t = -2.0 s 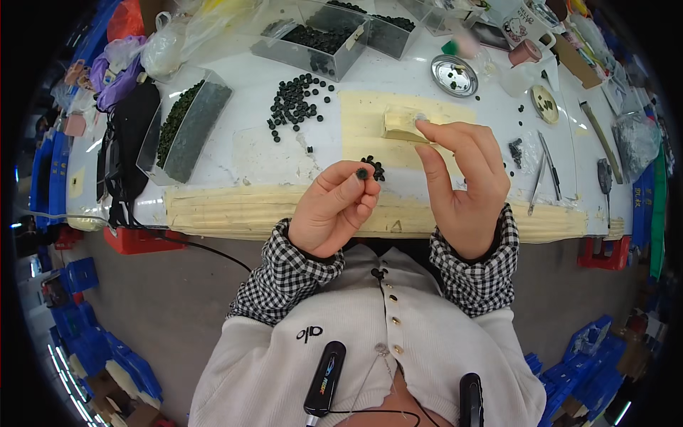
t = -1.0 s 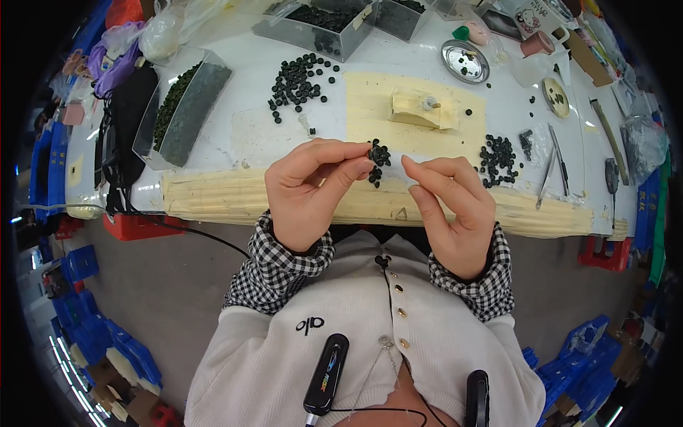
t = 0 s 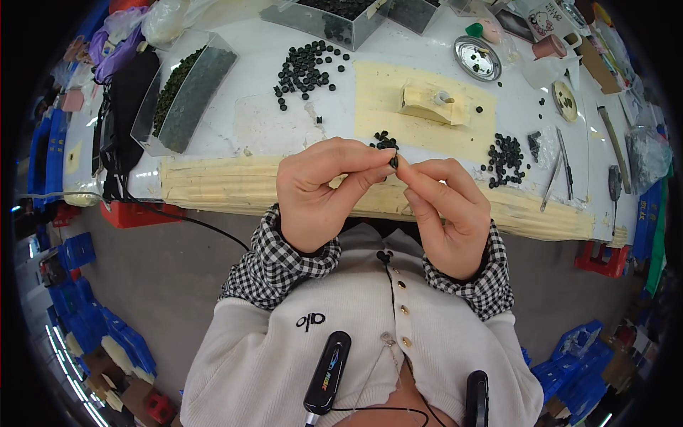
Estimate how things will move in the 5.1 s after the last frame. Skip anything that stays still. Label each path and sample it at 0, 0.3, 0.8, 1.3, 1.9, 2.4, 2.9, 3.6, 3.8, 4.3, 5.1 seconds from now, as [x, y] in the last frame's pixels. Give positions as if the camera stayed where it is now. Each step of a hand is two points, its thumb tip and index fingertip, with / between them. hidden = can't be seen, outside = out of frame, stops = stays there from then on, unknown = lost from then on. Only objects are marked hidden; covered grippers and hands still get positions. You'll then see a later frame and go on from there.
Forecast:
black round cap: [393, 162] [395, 164] [396, 162] [399, 166] [400, 172] [398, 171] [335, 134] hidden hidden hidden [314, 111]
black grooved cap: [319, 120] [319, 120] [319, 120] [319, 120] [319, 120] [319, 120] [319, 120] [319, 120] [319, 118] [319, 114] [363, 136]
left hand: [377, 172]/[389, 152] [377, 173]/[389, 153] [380, 170]/[388, 155] [381, 174]/[390, 159] [383, 183]/[393, 165] [382, 182]/[391, 163] [324, 139]/[328, 127] [319, 138]/[329, 124] [321, 133]/[333, 120] [316, 126]/[316, 100] [365, 152]/[358, 120]
right hand: [409, 194]/[400, 160] [411, 193]/[401, 162] [412, 194]/[402, 163] [411, 197]/[403, 167] [410, 199]/[401, 173] [410, 198]/[401, 170] [467, 174]/[469, 158] [463, 172]/[469, 168] [461, 173]/[467, 169] [460, 173]/[464, 168] [460, 169]/[463, 163]

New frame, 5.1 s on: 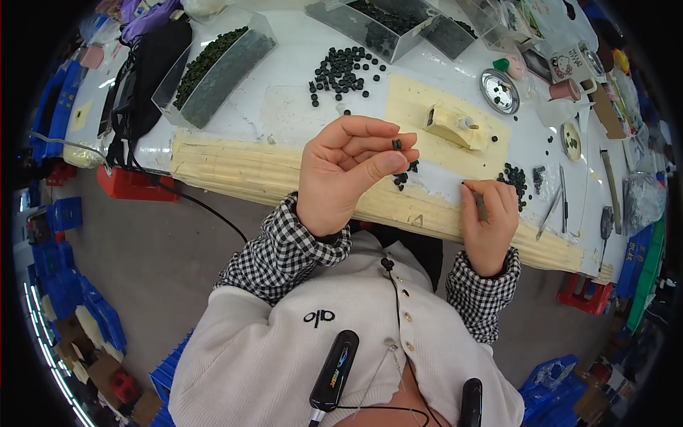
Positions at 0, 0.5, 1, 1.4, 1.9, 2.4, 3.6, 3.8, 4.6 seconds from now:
black grooved cap: [396, 144] [411, 163] [414, 172] [411, 163] [413, 169] [411, 170] [332, 115] stops
left hand: [395, 160]/[393, 129] [404, 176]/[404, 152] [407, 180]/[413, 162] [408, 175]/[410, 152] [405, 179]/[410, 160] [410, 180]/[412, 161] [390, 161]/[393, 153] [404, 166]/[409, 153] [411, 175]/[425, 160]
right hand: [469, 191]/[473, 185] [454, 197]/[460, 185] [433, 199]/[436, 176] [435, 195]/[437, 176] [439, 197]/[442, 176] [441, 197]/[444, 176] [457, 193]/[461, 180] [454, 196]/[454, 183] [446, 186]/[443, 172]

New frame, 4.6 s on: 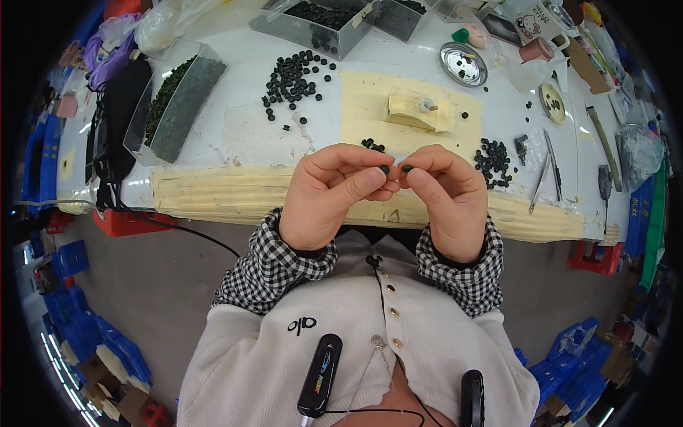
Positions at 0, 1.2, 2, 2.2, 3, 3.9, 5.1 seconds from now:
left hand: [371, 173]/[385, 154] [377, 164]/[390, 163] [382, 186]/[389, 167] [383, 191]/[391, 170] [381, 186]/[387, 165] stops
right hand: [411, 178]/[405, 164] [401, 191]/[398, 169] [398, 200]/[394, 176] [397, 200]/[394, 176] [401, 199]/[399, 171] [400, 200]/[397, 172] [398, 203]/[395, 176]

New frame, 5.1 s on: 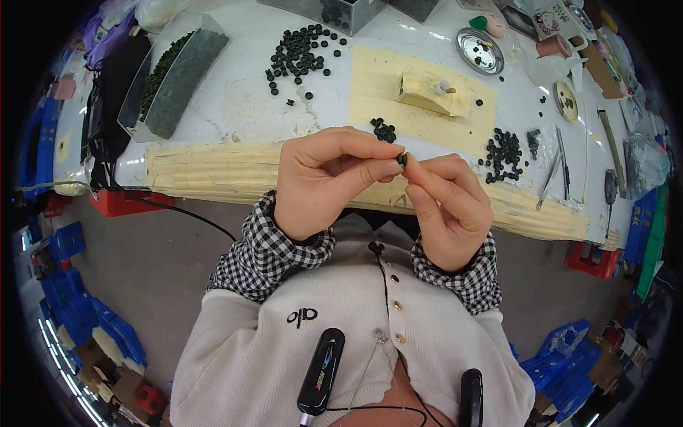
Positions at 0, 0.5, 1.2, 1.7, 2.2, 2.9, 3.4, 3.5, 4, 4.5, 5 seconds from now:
black round cap: [401, 159] [401, 160] [400, 161] [400, 162] [401, 160] [384, 140] [383, 150] stops
glue needle with wooden handle: [449, 90] [449, 90] [449, 90] [449, 90] [449, 90] [449, 90] [478, 121] [458, 142] [435, 149] [431, 147] [485, 125]
right hand: [407, 188]/[406, 159] [406, 191]/[404, 160] [402, 191]/[402, 162] [402, 192]/[402, 163] [405, 191]/[404, 161] [465, 102]/[472, 87] [479, 124]/[490, 109] [464, 140]/[473, 125] [445, 144]/[447, 134] [438, 143]/[440, 134] [508, 123]/[492, 115]

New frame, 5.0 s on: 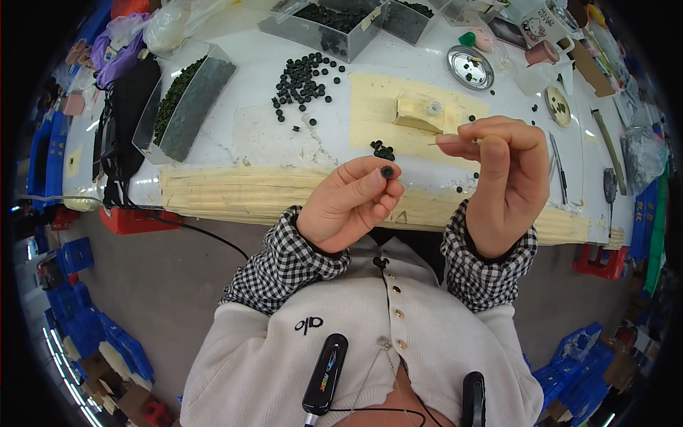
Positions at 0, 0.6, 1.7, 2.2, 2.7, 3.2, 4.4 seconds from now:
black round cap: [386, 172] [378, 162] [408, 178] [422, 181] [423, 186] [326, 140] [312, 124]
glue needle with wooden handle: [470, 141] [440, 99] stops
left hand: [368, 172]/[389, 163] [369, 175]/[371, 154] [393, 188]/[399, 166] [404, 191]/[413, 170] [406, 194]/[414, 175] [318, 146]/[319, 133] [384, 187]/[384, 174]
right hand: [491, 137]/[477, 130] [451, 114]/[459, 102] [418, 202]/[418, 176] [424, 205]/[428, 180] [425, 208]/[429, 185] [482, 176]/[488, 165] [417, 185]/[416, 175]

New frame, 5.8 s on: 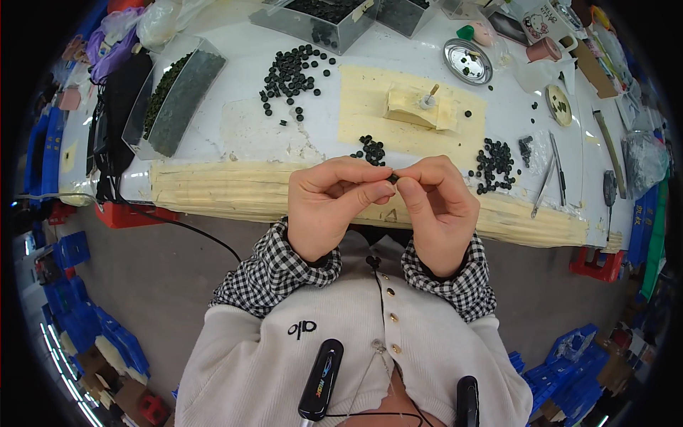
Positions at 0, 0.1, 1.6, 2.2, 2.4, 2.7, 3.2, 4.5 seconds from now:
right hand: [401, 184]/[400, 175] [401, 186]/[398, 173] [399, 204]/[395, 180] [401, 205]/[397, 181] [402, 205]/[398, 181] [401, 205]/[397, 181] [401, 208]/[397, 182] [399, 212]/[397, 186]

